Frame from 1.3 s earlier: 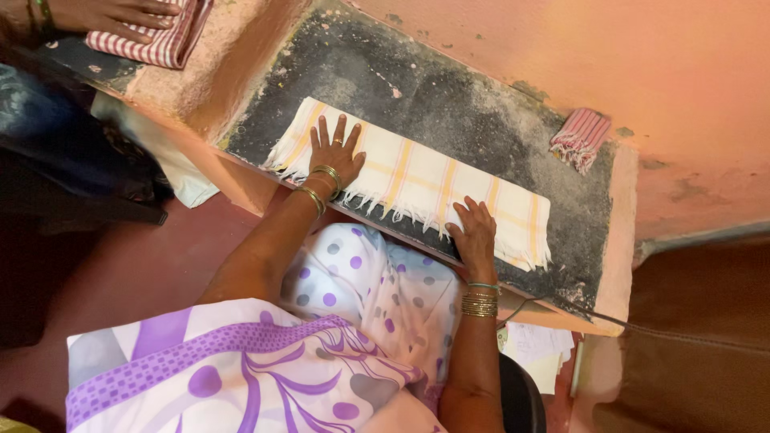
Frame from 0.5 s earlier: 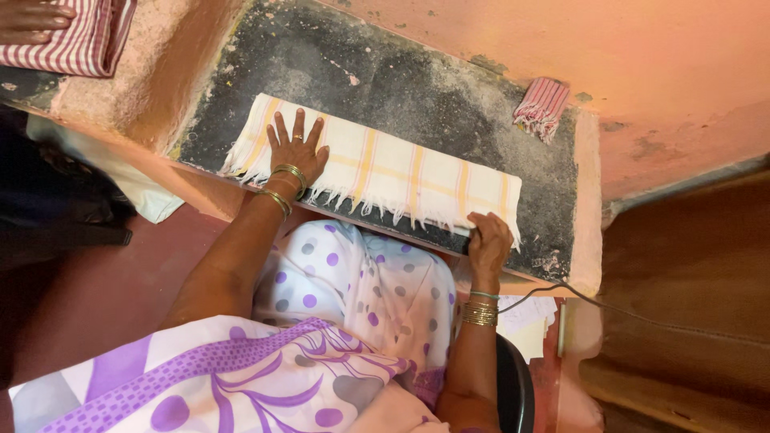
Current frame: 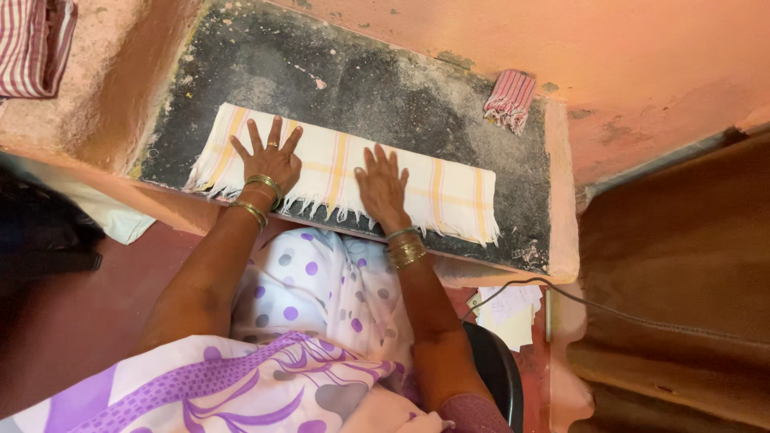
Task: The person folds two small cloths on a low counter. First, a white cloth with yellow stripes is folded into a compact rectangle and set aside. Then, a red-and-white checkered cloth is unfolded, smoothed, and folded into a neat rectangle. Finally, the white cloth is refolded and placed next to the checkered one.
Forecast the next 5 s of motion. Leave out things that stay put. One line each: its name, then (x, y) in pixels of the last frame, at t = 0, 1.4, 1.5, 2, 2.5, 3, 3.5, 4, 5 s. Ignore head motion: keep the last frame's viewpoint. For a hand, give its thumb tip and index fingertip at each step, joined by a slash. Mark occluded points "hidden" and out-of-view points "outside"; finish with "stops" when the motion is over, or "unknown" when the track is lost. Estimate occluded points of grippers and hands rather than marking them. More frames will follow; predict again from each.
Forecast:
white cloth with yellow stripes: (349, 172) (362, 170) (363, 172) (325, 169) (382, 172) (387, 187) (393, 190) (391, 181) (350, 170)
left hand: (293, 158)/(299, 128) (243, 159)/(215, 152) (244, 165)/(226, 167) (203, 104)/(185, 89) (431, 181)/(440, 151) (392, 190)/(389, 167) (360, 197)/(358, 168) (380, 211)/(390, 187) (331, 174)/(314, 150)
right hand: (359, 172)/(371, 152) (474, 210)/(494, 211) (473, 210)/(490, 215) (437, 207)/(449, 205) (454, 209)/(468, 190) (469, 207)/(463, 196) (442, 211)/(460, 186) (426, 192)/(433, 173) (355, 154)/(354, 136)

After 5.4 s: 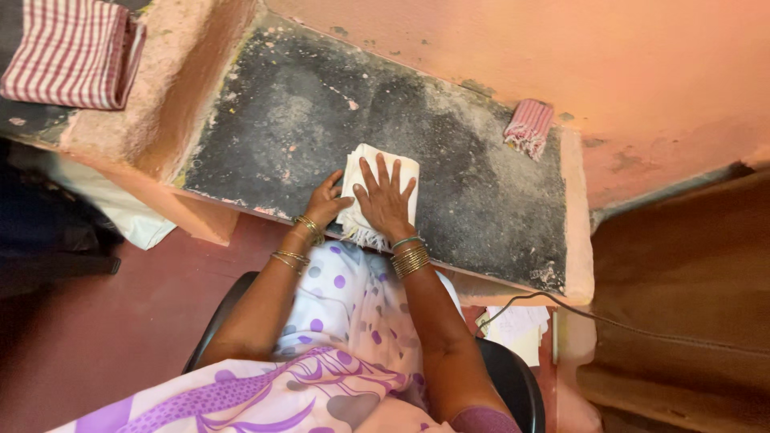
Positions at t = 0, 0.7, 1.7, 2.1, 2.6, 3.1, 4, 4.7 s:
white cloth with yellow stripes: (379, 195) (514, 203) (575, 149) (571, 151) (566, 142) stops
red-and-white checkered cloth with orange borders: (528, 127) (528, 127) (528, 127) (528, 127) (528, 127) (509, 121) (407, 207) (402, 197)
left hand: (352, 200)/(342, 170) (360, 202)/(362, 192) (411, 212)/(411, 182) (411, 213)/(412, 183) (411, 215)/(411, 185) (410, 214)/(410, 184) (381, 190)/(377, 168) (346, 180)/(367, 178)
right hand: (355, 188)/(364, 158) (491, 238)/(504, 198) (547, 179)/(559, 149) (545, 181)/(542, 154) (515, 164)/(534, 126) (494, 140)/(502, 117) (398, 236)/(394, 212) (391, 217)/(394, 204)

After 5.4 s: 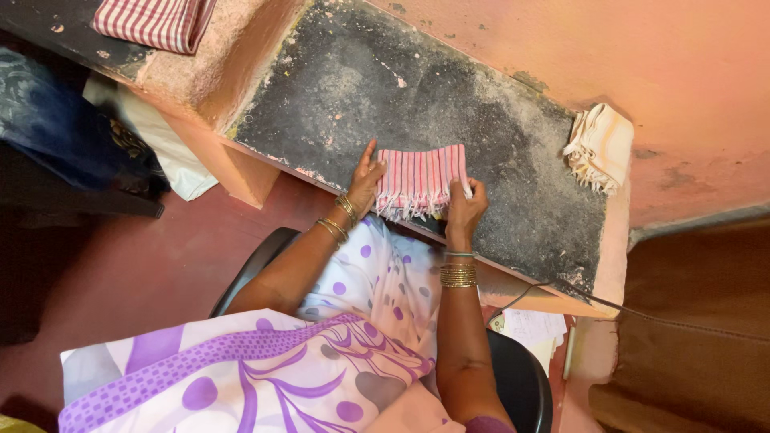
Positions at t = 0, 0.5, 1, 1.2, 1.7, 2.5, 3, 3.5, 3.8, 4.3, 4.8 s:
red-and-white checkered cloth with orange borders: (421, 178) (374, 171) (401, 184) (410, 191) (396, 192) (403, 192) (428, 181) (414, 175) (408, 173) (412, 173) (414, 174)
left hand: (387, 161)/(372, 137) (365, 197)/(364, 188) (374, 197)/(368, 194) (389, 211)/(387, 218) (432, 197)/(434, 191) (416, 176)/(425, 179) (301, 64)/(301, 78) (324, 127)/(324, 110) (361, 176)/(365, 159) (354, 134)/(359, 135) (294, 107)/(297, 102)
right hand: (455, 180)/(458, 181) (451, 147)/(449, 138) (469, 204)/(469, 203) (492, 209)/(481, 211) (462, 207)/(460, 205) (460, 207)/(469, 208) (566, 225)/(568, 228) (524, 232)/(534, 221) (482, 235)/(488, 217) (543, 240)/(546, 237) (575, 251)/(580, 247)

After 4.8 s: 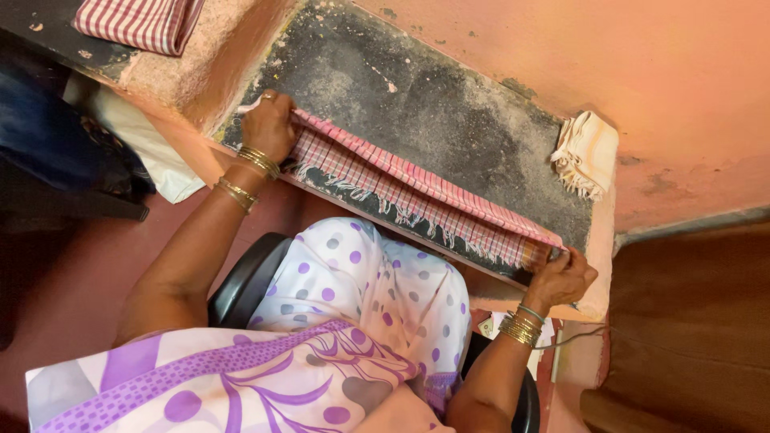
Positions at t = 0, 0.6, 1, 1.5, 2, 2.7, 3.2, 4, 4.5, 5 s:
red-and-white checkered cloth with orange borders: (407, 180) (410, 152) (406, 151) (404, 146) (407, 155) (410, 153) (406, 151) (416, 178) (415, 164) (538, 55)
left hand: (286, 115)/(290, 110) (330, 86)/(328, 50) (344, 173)/(347, 149) (349, 135)/(347, 137) (383, 184)/(382, 175) (391, 177)/(389, 178) (398, 162)/(394, 165) (297, 100)/(298, 99) (302, 52)/(302, 65) outside
right hand: (564, 255)/(569, 251) (539, 195)/(560, 179) (472, 241)/(478, 221) (493, 210)/(494, 203) (464, 212)/(464, 207) (440, 208)/(439, 204) (427, 200)/(438, 180) (581, 230)/(583, 229) (587, 154)/(577, 152) (705, 126)/(697, 123)

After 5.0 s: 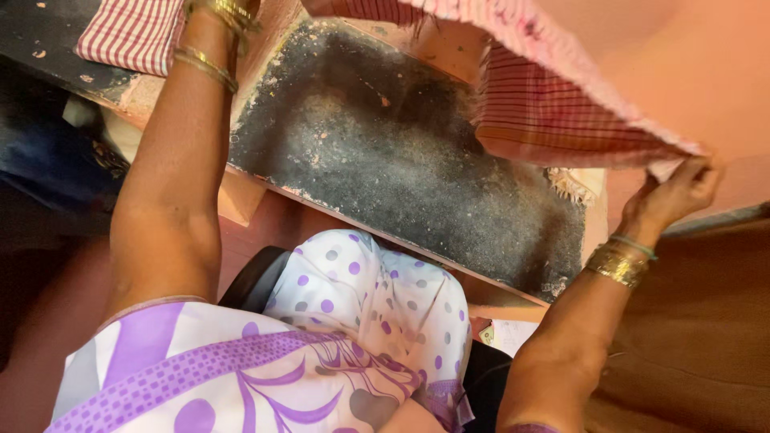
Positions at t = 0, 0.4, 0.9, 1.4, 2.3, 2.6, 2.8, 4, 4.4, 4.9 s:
white cloth with yellow stripes: (575, 183) (575, 183) (575, 183) (575, 183) (591, 160) (599, 164) (601, 167) (594, 177) stops
red-and-white checkered cloth with orange borders: (535, 84) (410, 156) (405, 163) (407, 164) (398, 158) (400, 158) (400, 159) (390, 164) (394, 161) (396, 162)
left hand: (277, 13)/(292, 14) (244, 130)/(259, 129) (311, 168)/(311, 158) (306, 163)/(299, 136) (409, 211)/(409, 185) stops
right hand: (699, 154)/(691, 151) (550, 263)/(549, 256) (537, 281)/(533, 274) (530, 262)/(536, 256) (557, 194)/(562, 173) (567, 202)/(582, 183) (572, 202)/(584, 189) (544, 157)/(545, 156) (552, 153)/(552, 153) (466, 153)/(477, 137)

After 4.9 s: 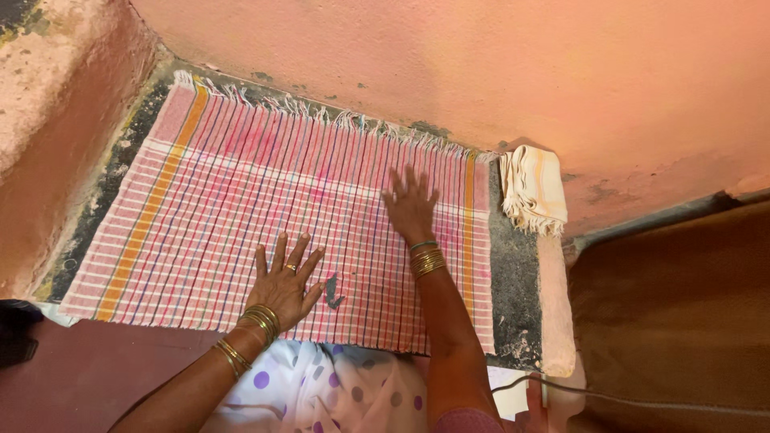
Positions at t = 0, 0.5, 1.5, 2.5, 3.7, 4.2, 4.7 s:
red-and-white checkered cloth with orange borders: (298, 223) (306, 223) (318, 220) (320, 227) (310, 232) (290, 294) (322, 251)
left hand: (323, 285)/(319, 248) (326, 281)/(321, 244) (129, 236)/(122, 207) (99, 278)/(109, 266) (81, 243)/(80, 243) outside (122, 159)/(120, 160)
right hand: (383, 190)/(394, 168) (412, 204)/(438, 189) (473, 275)/(497, 266) (485, 334)/(499, 325) (499, 343)/(500, 334) (560, 368)/(562, 368) (513, 250)/(514, 249)

